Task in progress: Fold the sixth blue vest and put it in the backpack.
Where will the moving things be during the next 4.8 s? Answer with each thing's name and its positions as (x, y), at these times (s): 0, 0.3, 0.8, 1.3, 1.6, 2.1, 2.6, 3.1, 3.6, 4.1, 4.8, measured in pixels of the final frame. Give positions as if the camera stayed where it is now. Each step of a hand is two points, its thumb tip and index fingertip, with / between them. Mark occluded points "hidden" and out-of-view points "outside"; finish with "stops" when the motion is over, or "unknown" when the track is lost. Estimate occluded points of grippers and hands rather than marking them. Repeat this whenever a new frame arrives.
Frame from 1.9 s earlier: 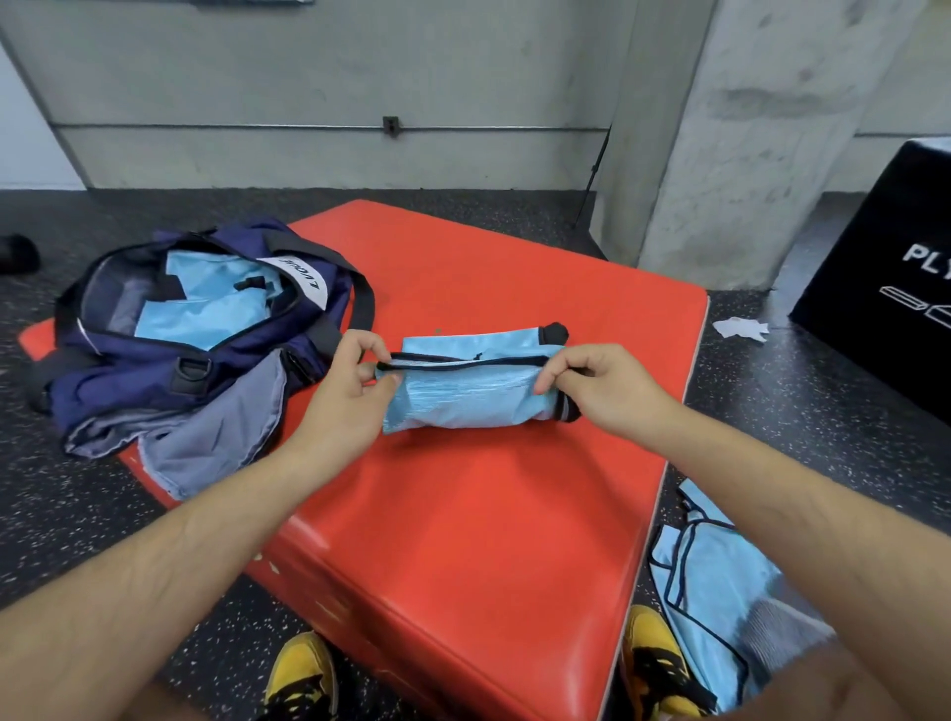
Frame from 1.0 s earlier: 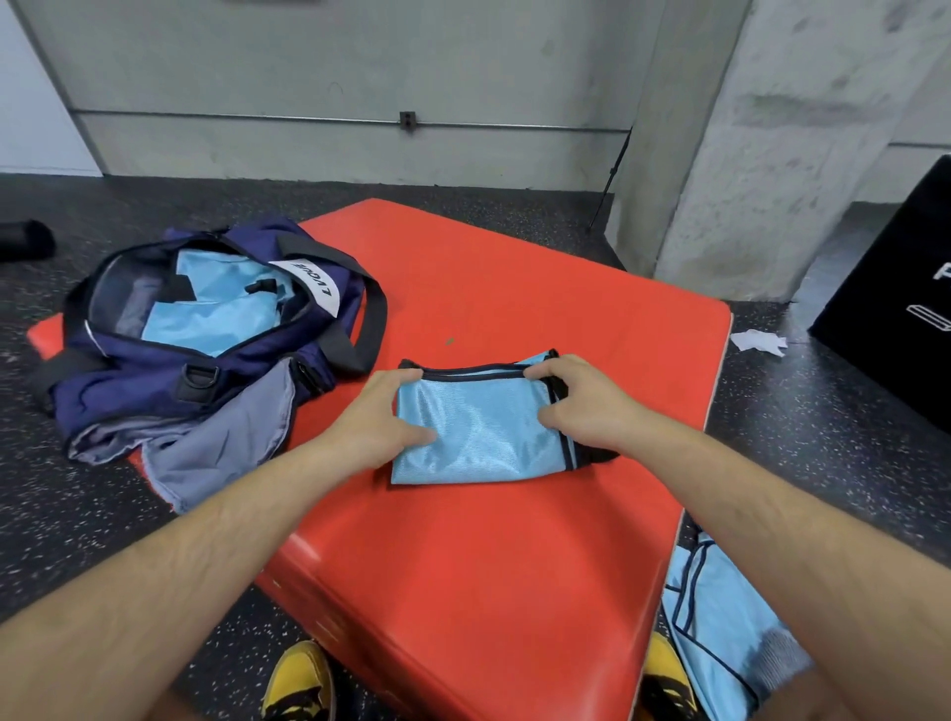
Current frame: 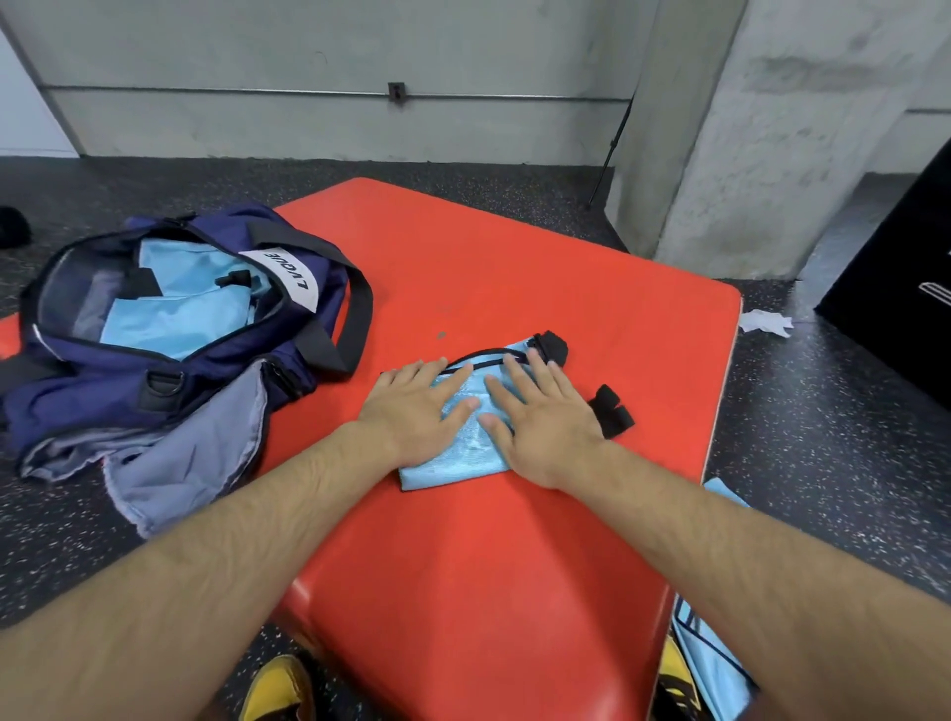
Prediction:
light blue vest with black trim: (475, 421) (491, 452) (497, 451) (504, 436) (503, 431) (509, 438) (518, 426) (507, 426) (509, 433) (472, 421) (114, 340)
left hand: (473, 400)/(468, 362) (465, 428)/(439, 417) (474, 466)/(479, 405) (491, 509)/(484, 500) (493, 497)/(489, 460) (454, 410)/(452, 391) (508, 432)/(510, 382) (501, 428)/(506, 379) (466, 422)/(474, 392) (426, 419)/(437, 382) (46, 347)/(54, 304)
right hand: (482, 411)/(490, 369) (510, 420)/(493, 379) (533, 484)/(516, 427) (553, 515)/(538, 479) (554, 473)/(553, 464) (577, 425)/(575, 413) (560, 419)/(544, 388) (525, 430)/(522, 381) (556, 428)/(548, 409) (528, 411)/(499, 368) (185, 330)/(149, 281)

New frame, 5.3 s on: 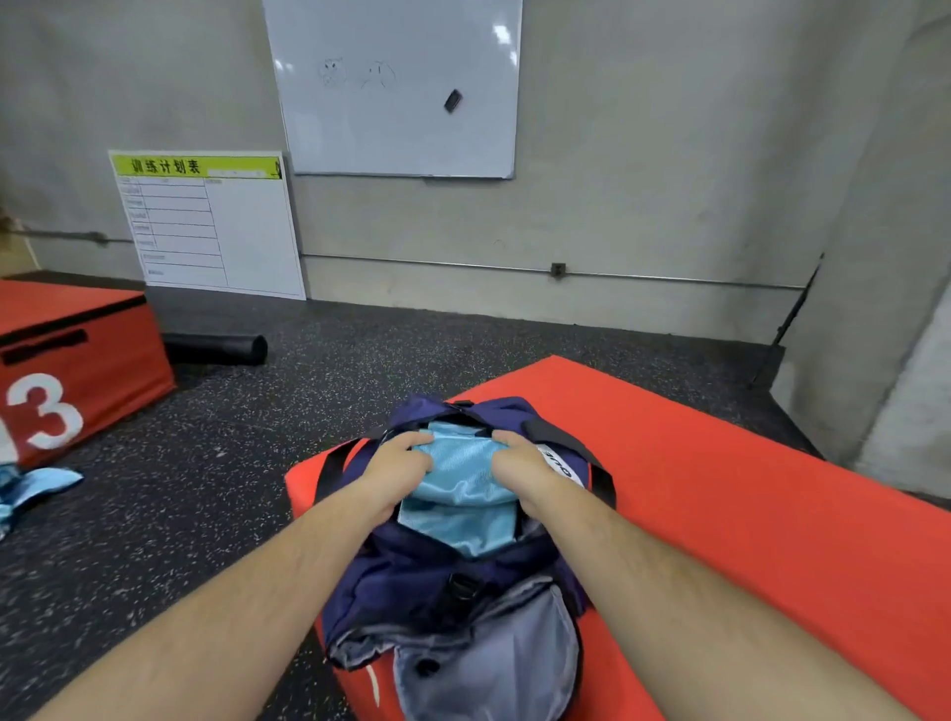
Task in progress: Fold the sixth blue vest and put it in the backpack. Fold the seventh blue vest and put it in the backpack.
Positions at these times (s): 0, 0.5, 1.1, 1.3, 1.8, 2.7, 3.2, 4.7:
light blue vest with black trim: (461, 468) (462, 466) (469, 458) (491, 478) stops
left hand: (427, 465)/(437, 437) (434, 475)/(438, 442) (463, 458)/(462, 437) (467, 450)/(463, 445) (885, 561)/(866, 534) outside outside outside
right hand: (503, 463)/(491, 434) (484, 464)/(488, 426) (481, 474)/(478, 444) (505, 476)/(500, 448) (927, 581)/(909, 540) outside outside unknown

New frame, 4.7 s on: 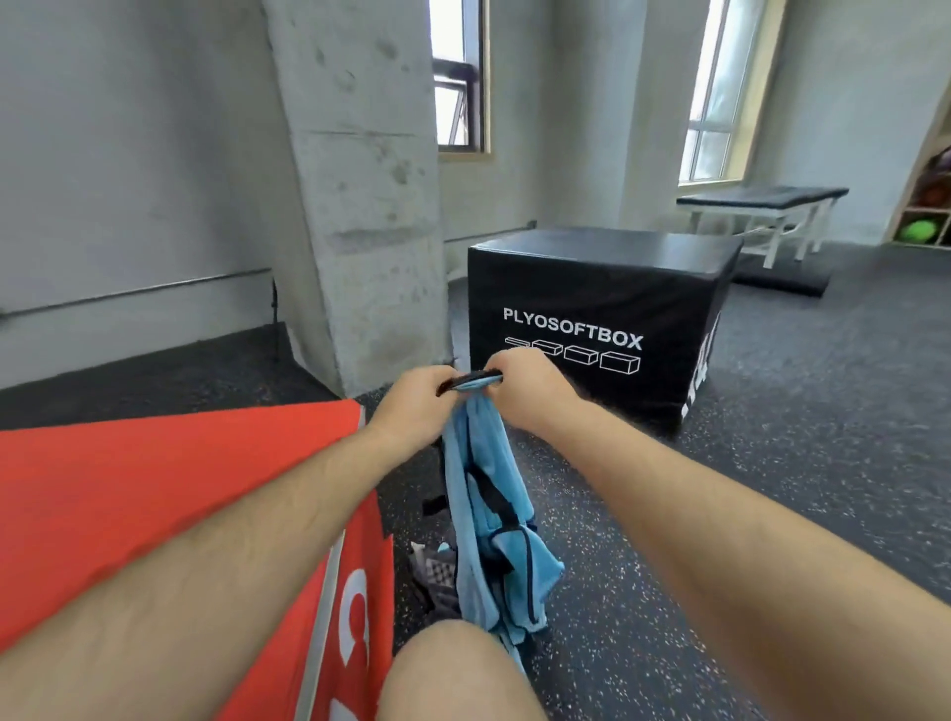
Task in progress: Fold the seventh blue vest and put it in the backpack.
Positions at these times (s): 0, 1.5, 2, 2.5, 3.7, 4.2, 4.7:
light blue vest with black trim: (493, 513) (78, 540) (133, 644) (88, 633) (116, 501) (155, 491) (88, 275)
left hand: (457, 390)/(466, 396) outside outside outside outside outside outside
right hand: (497, 385)/(490, 392) outside outside (50, 533)/(53, 524) (45, 251)/(77, 305) (127, 230)/(130, 220) (112, 81)/(95, 82)

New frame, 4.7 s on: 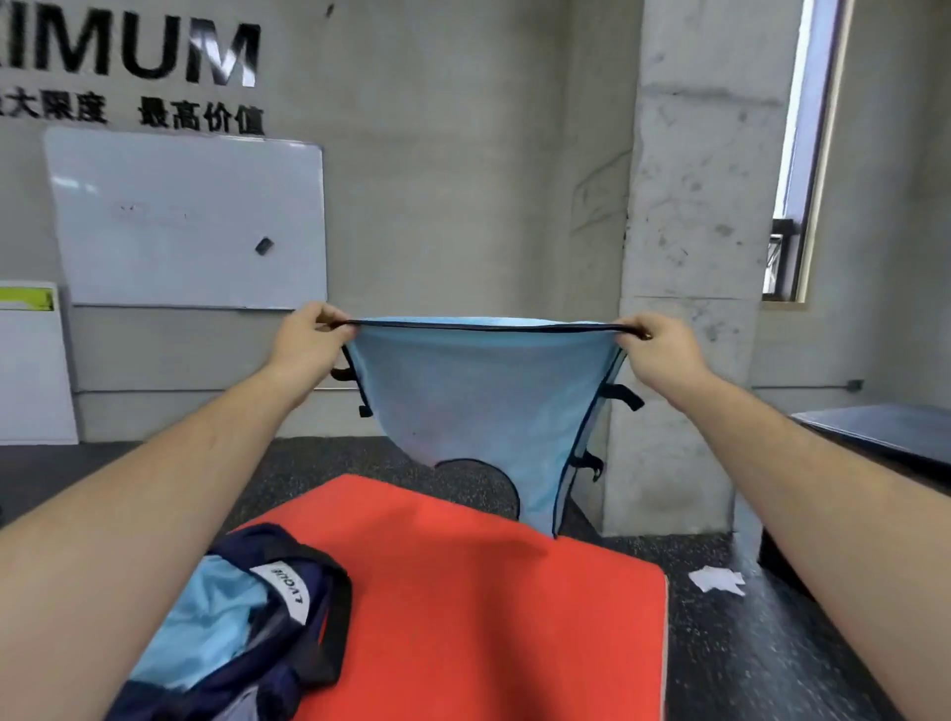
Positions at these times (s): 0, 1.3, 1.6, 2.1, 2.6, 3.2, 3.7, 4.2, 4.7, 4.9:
light blue vest with black trim: (483, 401) (495, 669) (495, 694) (500, 700) (501, 692) (503, 696) outside outside outside (491, 708)
left hand: (354, 328)/(350, 325) outside/(455, 705) outside/(440, 705) (413, 696)/(400, 663) (375, 625)/(374, 613) (414, 613)/(415, 616) (398, 636)/(392, 606) (476, 647)/(469, 614) (497, 661)/(492, 627) (445, 682)/(440, 647)
right hand: (622, 333)/(610, 332) outside outside/(492, 709) (432, 708)/(435, 673) (386, 638)/(388, 612) (395, 653)/(409, 616) (474, 634)/(479, 606) (532, 638)/(539, 613) (506, 660)/(509, 624) (461, 701)/(463, 655)

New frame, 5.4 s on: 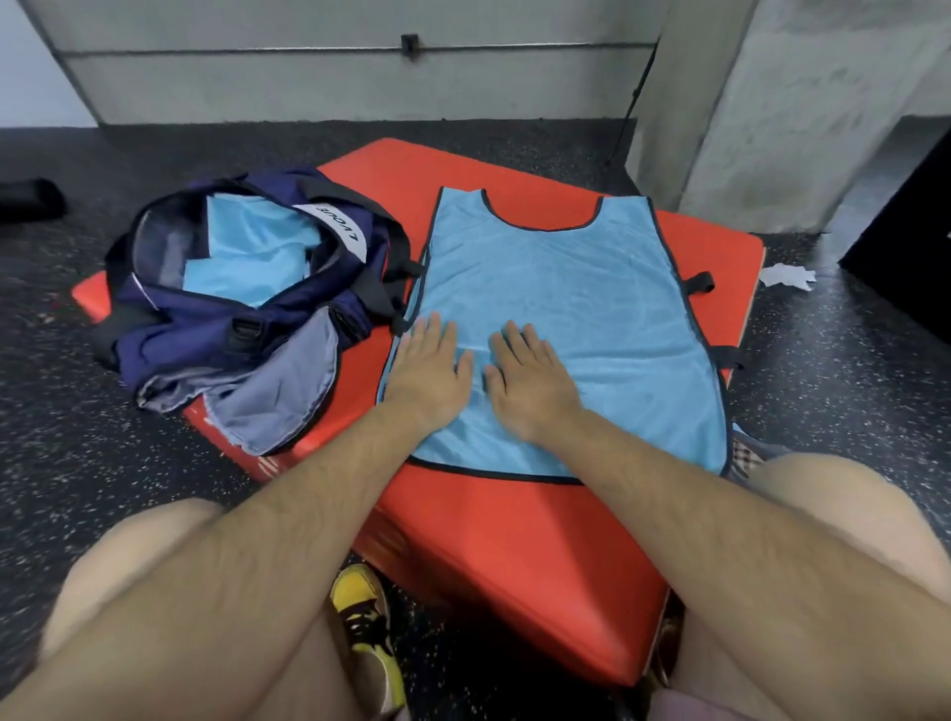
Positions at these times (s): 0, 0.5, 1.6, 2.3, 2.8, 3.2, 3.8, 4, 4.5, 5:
light blue vest with black trim: (557, 334) (549, 340) (569, 353) (570, 325) (594, 340) (602, 344) (562, 323) (560, 326) (557, 330) (579, 154)
left hand: (467, 351)/(449, 319) (523, 375)/(518, 331) (628, 455)/(611, 447) (410, 394)/(424, 389) (418, 308)/(401, 326) (418, 260)/(408, 279) (445, 227)/(441, 236) (448, 234)/(443, 245) (457, 227)/(454, 230) (435, 42)/(438, 33)
right hand: (491, 365)/(499, 330) (562, 380)/(566, 345) (633, 469)/(628, 440) (752, 400)/(725, 393) (839, 311)/(829, 325) (833, 267)/(825, 289) (697, 243)/(697, 258) (681, 245)/(684, 259) (662, 247)/(663, 241) (768, 84)/(757, 77)

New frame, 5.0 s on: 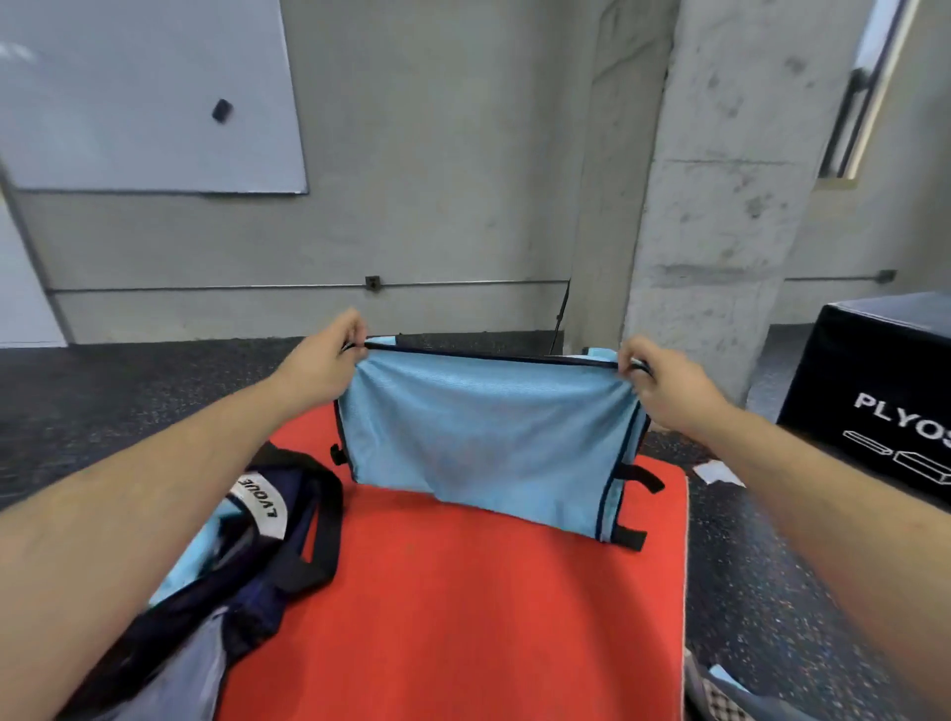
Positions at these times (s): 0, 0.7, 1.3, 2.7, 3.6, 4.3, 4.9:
light blue vest with black trim: (490, 434) (501, 551) (476, 400) (502, 616) (488, 662) (479, 667) (496, 673)
left hand: (360, 351)/(361, 347) (259, 372)/(294, 344) (304, 331)/(335, 303) (478, 643)/(458, 578) (621, 573)/(610, 536) (623, 570)/(612, 534) (469, 553)/(457, 519)
right hand: (638, 376)/(627, 374) (767, 385)/(720, 349) (670, 342)/(637, 305) (546, 645)/(554, 584) (643, 560)/(636, 528) (634, 556)/(646, 524) (519, 560)/(521, 523)

